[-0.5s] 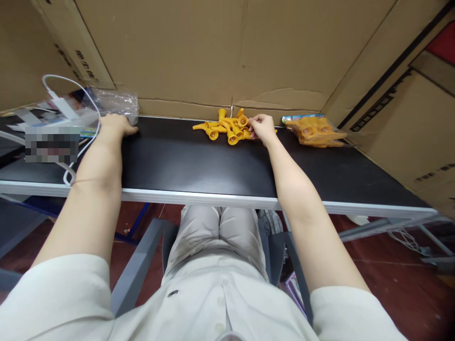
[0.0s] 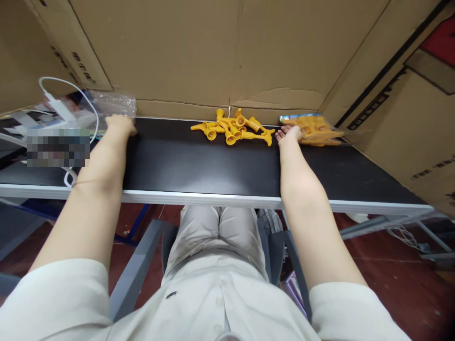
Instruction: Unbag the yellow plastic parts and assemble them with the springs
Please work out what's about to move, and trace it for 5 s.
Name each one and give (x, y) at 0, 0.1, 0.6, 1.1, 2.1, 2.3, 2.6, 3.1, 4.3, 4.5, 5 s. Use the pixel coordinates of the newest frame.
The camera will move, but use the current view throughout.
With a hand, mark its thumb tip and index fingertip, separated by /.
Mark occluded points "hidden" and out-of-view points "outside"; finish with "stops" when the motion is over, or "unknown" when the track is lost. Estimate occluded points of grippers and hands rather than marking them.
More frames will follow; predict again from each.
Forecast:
clear plastic parts bag with colorful header: (314, 127) (314, 127) (316, 128) (289, 121) (229, 104) (227, 110) (230, 115) (232, 113) (231, 103) (232, 107) (232, 90)
left hand: (172, 126)/(163, 120) (163, 123)/(159, 118) (228, 135)/(224, 119) (231, 146)/(227, 118) (221, 118)/(223, 99) (217, 120)/(221, 108) (221, 124)/(226, 118) (222, 105)/(229, 107) (222, 95)/(216, 99) (221, 99)/(217, 109) (227, 88)/(224, 89)
right hand: (292, 127)/(289, 124) (303, 127)/(294, 125) (307, 124)/(288, 124) unknown

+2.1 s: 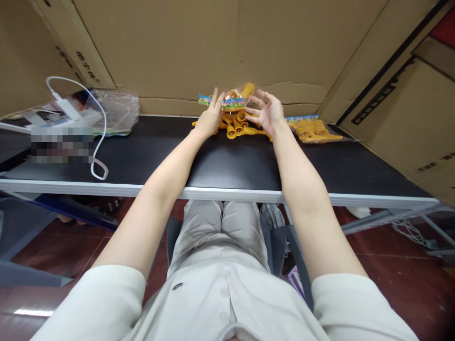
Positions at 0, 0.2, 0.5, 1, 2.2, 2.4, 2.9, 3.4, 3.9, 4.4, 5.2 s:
clear plastic parts bag with colorful header: (231, 99) (229, 105) (232, 109) (234, 108) (233, 97) (234, 102) (234, 85) (275, 36) (265, 64) (264, 76) (243, 99)
left hand: (223, 113)/(225, 94) (219, 116)/(224, 104) (223, 120)/(228, 114) (224, 100)/(230, 102) (224, 90)/(218, 95) (223, 94)/(220, 105) (229, 83)/(226, 84) (230, 123)/(236, 103) (226, 121)/(229, 115) (243, 147)/(248, 120) (228, 91)/(228, 107)
right hand: (260, 89)/(254, 93) (238, 109)/(237, 97) (231, 112)/(234, 113) (236, 96)/(234, 100) (239, 89)/(243, 81) (240, 91)/(243, 93) (241, 81)/(238, 75) (288, 60)/(283, 35) (264, 69)/(256, 66) (275, 84)/(272, 80) unknown

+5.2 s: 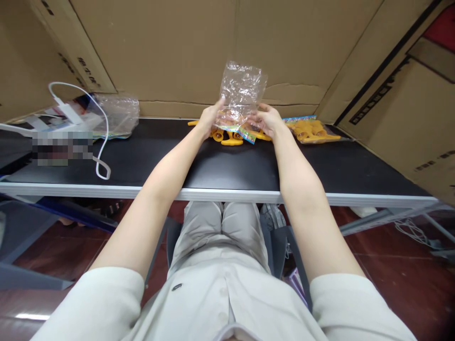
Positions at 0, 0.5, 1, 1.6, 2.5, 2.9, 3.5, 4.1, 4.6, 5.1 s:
clear plastic parts bag with colorful header: (240, 100) (241, 98) (234, 110) (233, 110) (233, 123) (225, 113) (246, 94) (249, 85) (196, 57) (132, 96)
left hand: (225, 93)/(226, 109) (219, 104)/(217, 115) (219, 91)/(218, 108) (220, 91)/(214, 111) (215, 105)/(213, 94) (209, 96)/(197, 82) (221, 97)/(217, 100) (246, 132)/(253, 114) (203, 109)/(207, 95) (146, 128)/(148, 116)

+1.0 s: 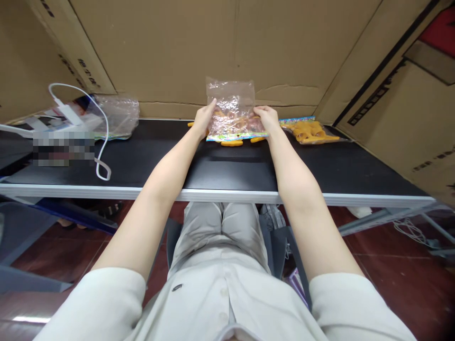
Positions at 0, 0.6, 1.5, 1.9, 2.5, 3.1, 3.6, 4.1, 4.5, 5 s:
clear plastic parts bag with colorful header: (233, 112) (232, 111) (233, 125) (224, 115) (245, 96) (248, 88) (196, 60) (133, 98) (115, 108) (114, 114)
left hand: (219, 93)/(218, 110) (220, 93)/(214, 112) (215, 106)/(213, 96) (208, 98)/(196, 84) (221, 98)/(216, 101) (246, 133)/(252, 115) (203, 110)/(206, 97) (146, 129)/(148, 117) (134, 131)/(129, 127) (142, 133)/(140, 126)
right hand: (252, 110)/(254, 109) (246, 104)/(251, 111) (251, 117)/(250, 111) (244, 111)/(248, 116) (258, 92)/(259, 104) (267, 86)/(257, 99) (242, 112)/(243, 107) (232, 124)/(233, 120) (232, 125)/(234, 121) (232, 119)/(234, 118)

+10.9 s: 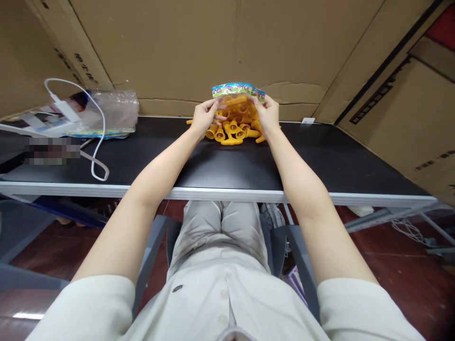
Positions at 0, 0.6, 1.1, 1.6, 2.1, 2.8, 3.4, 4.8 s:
clear plastic parts bag with colorful header: (237, 101) (236, 95) (235, 88) (238, 78) (273, 56) (242, 89) (241, 96) (235, 87)
left hand: (220, 95)/(222, 99) (223, 88)/(225, 92) (225, 95)/(222, 91) (232, 101)/(230, 79) (233, 135)/(242, 121) (229, 125)/(231, 114) (228, 104)/(218, 114) (214, 93)/(206, 112)
right hand: (248, 89)/(251, 95) (249, 78)/(248, 82) (240, 84)/(247, 70) (254, 76)/(247, 72) (276, 70)/(272, 50) (254, 94)/(261, 77) (247, 103)/(254, 85) (256, 92)/(256, 110)

